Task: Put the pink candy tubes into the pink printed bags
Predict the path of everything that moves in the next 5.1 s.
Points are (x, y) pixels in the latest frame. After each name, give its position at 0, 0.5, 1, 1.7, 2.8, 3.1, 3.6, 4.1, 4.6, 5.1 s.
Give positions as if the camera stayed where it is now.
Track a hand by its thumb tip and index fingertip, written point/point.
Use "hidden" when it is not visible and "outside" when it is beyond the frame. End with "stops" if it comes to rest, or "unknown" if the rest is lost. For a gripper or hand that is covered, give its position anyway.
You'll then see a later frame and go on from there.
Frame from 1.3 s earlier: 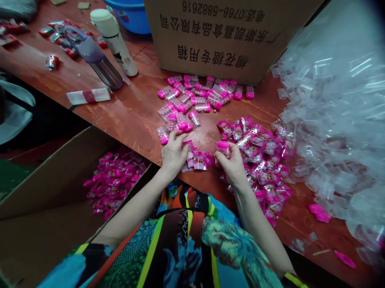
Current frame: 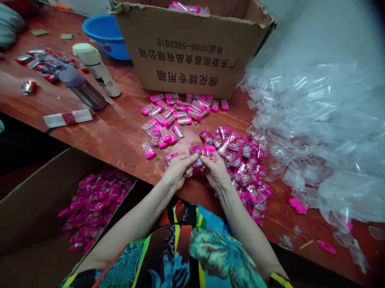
clear candy tube with pink cap: (209, 152) (206, 158) (201, 160) (200, 159) hidden hidden hidden hidden hidden hidden
pink printed bag: (196, 152) (187, 149) (189, 150) (191, 150) (204, 164) hidden hidden hidden hidden hidden
pink printed bag: (192, 169) (192, 169) (192, 169) (192, 169) (192, 169) (190, 168) (193, 162) (200, 157) (202, 147) (190, 144)
left hand: (200, 154)/(195, 163) (190, 146)/(182, 152) (189, 148)/(185, 152) (201, 154)/(194, 166) (183, 159)/(184, 163) (187, 166)/(188, 164) (189, 166)/(189, 166) (196, 162)/(194, 166) (191, 159)/(187, 149) (195, 147)/(192, 155)
right hand: (201, 156)/(205, 153) (211, 157)/(207, 152) (201, 162)/(207, 153) (198, 166)/(204, 153) (213, 166)/(212, 155) (194, 169)/(193, 169) (200, 166)/(200, 160) (199, 159)/(201, 153) (206, 149)/(207, 154) (196, 145)/(196, 143)

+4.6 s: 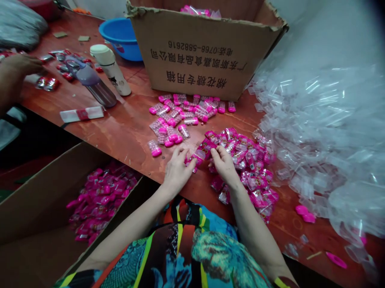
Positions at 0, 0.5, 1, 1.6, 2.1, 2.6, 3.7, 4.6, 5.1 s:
pink printed bag: (208, 146) (196, 143) (190, 141) (176, 138) (186, 141) (193, 144) (197, 147) (213, 150) hidden
clear candy tube with pink cap: hidden hidden hidden hidden (202, 147) (203, 152) (203, 155) hidden hidden
pink printed bag: hidden hidden hidden hidden hidden hidden hidden (196, 160) (194, 153)
left hand: (196, 158)/(193, 149) (201, 146)/(197, 154) (191, 140)/(187, 148) (178, 137)/(172, 146) (186, 136)/(184, 142) (202, 145)/(199, 156) (206, 152)/(203, 163) (193, 159)/(191, 154) (193, 155)/(195, 155)
right hand: (211, 148)/(212, 154) (202, 144)/(202, 142) (194, 138)/(190, 138) (188, 125)/(192, 122) (205, 145)/(203, 141) (203, 156)/(203, 144) (206, 158)/(206, 145) (208, 159)/(207, 153) (199, 156)/(198, 154)

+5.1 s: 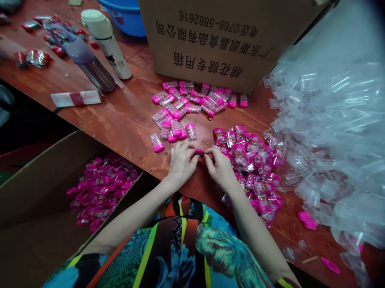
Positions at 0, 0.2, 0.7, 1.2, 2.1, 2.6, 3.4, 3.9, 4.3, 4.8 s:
pink printed bag: (199, 152) (201, 147) (190, 150) (183, 146) (184, 138) (196, 141) (204, 148) (207, 153) (242, 154) hidden
clear candy tube with pink cap: (191, 131) (191, 131) (191, 131) (191, 131) (201, 141) (204, 153) (210, 157) (208, 156) hidden hidden
left hand: (199, 155)/(201, 154) (207, 151)/(205, 151) (194, 148)/(186, 156) (190, 147)/(181, 156) (183, 131)/(179, 138) (205, 144)/(202, 153) (212, 156)/(212, 158) (216, 162)/(215, 174) (190, 141)/(192, 146) (197, 153)/(195, 154)
right hand: (204, 156)/(203, 154) (206, 151)/(210, 144) (203, 156)/(204, 149) (190, 149)/(186, 141) (201, 142)/(205, 132) (204, 158)/(212, 149) (204, 165)/(212, 144) (211, 163)/(211, 152) (241, 166)/(254, 150) (205, 158)/(203, 162)

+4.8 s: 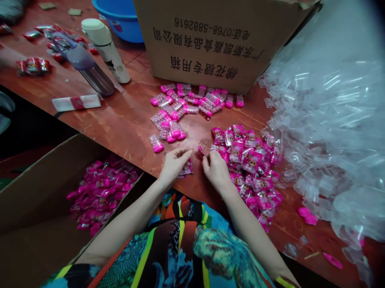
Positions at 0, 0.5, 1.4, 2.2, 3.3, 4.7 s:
pink printed bag: (200, 152) (203, 147) (208, 140) (202, 107) (194, 126) (201, 131)
clear candy tube with pink cap: (239, 101) (239, 101) (239, 101) (238, 97) (206, 140) (208, 148)
left hand: (197, 151)/(194, 152) (207, 150)/(204, 155) (212, 143)/(202, 154) (201, 111)/(193, 123) (195, 127)/(194, 136) (207, 136)/(203, 148)
right hand: (205, 157)/(203, 160) (206, 151)/(208, 145) (211, 144)/(211, 137) (236, 95)/(236, 92) (206, 137)/(205, 133) (209, 147)/(212, 134)

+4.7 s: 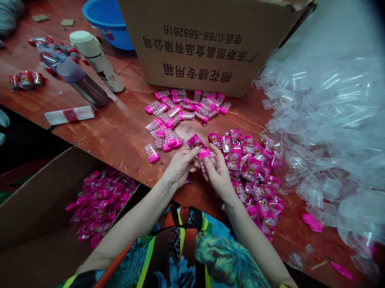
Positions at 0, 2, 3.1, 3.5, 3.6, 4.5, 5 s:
pink printed bag: (195, 144) (200, 152) (198, 151) (195, 151) (195, 151) (203, 159) hidden
left hand: (202, 148)/(199, 159) (208, 156)/(207, 167) (206, 155)/(208, 167) (205, 156)/(206, 161) (204, 157)/(207, 162) (209, 162)/(208, 173) (182, 172)/(183, 167)

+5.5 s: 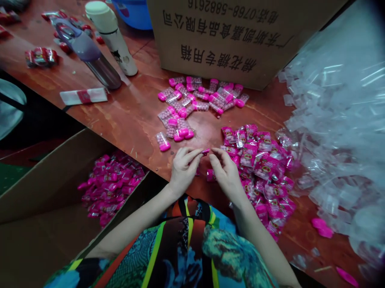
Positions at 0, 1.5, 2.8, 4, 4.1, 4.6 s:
pink printed bag: (204, 153) (197, 150) (169, 143) (212, 143) (213, 143) (214, 147)
clear candy tube with pink cap: hidden hidden (178, 134) (228, 157) (230, 158) (232, 157)
left hand: (200, 156)/(205, 151) (203, 151)/(197, 157) (170, 142)/(169, 149) (212, 142)/(210, 145) (213, 142)/(211, 145) (215, 144)/(212, 148)
right hand: (210, 158)/(209, 153) (211, 150)/(209, 144) (185, 129)/(173, 126) (230, 166)/(230, 151) (228, 165)/(230, 153) (233, 160)/(235, 156)

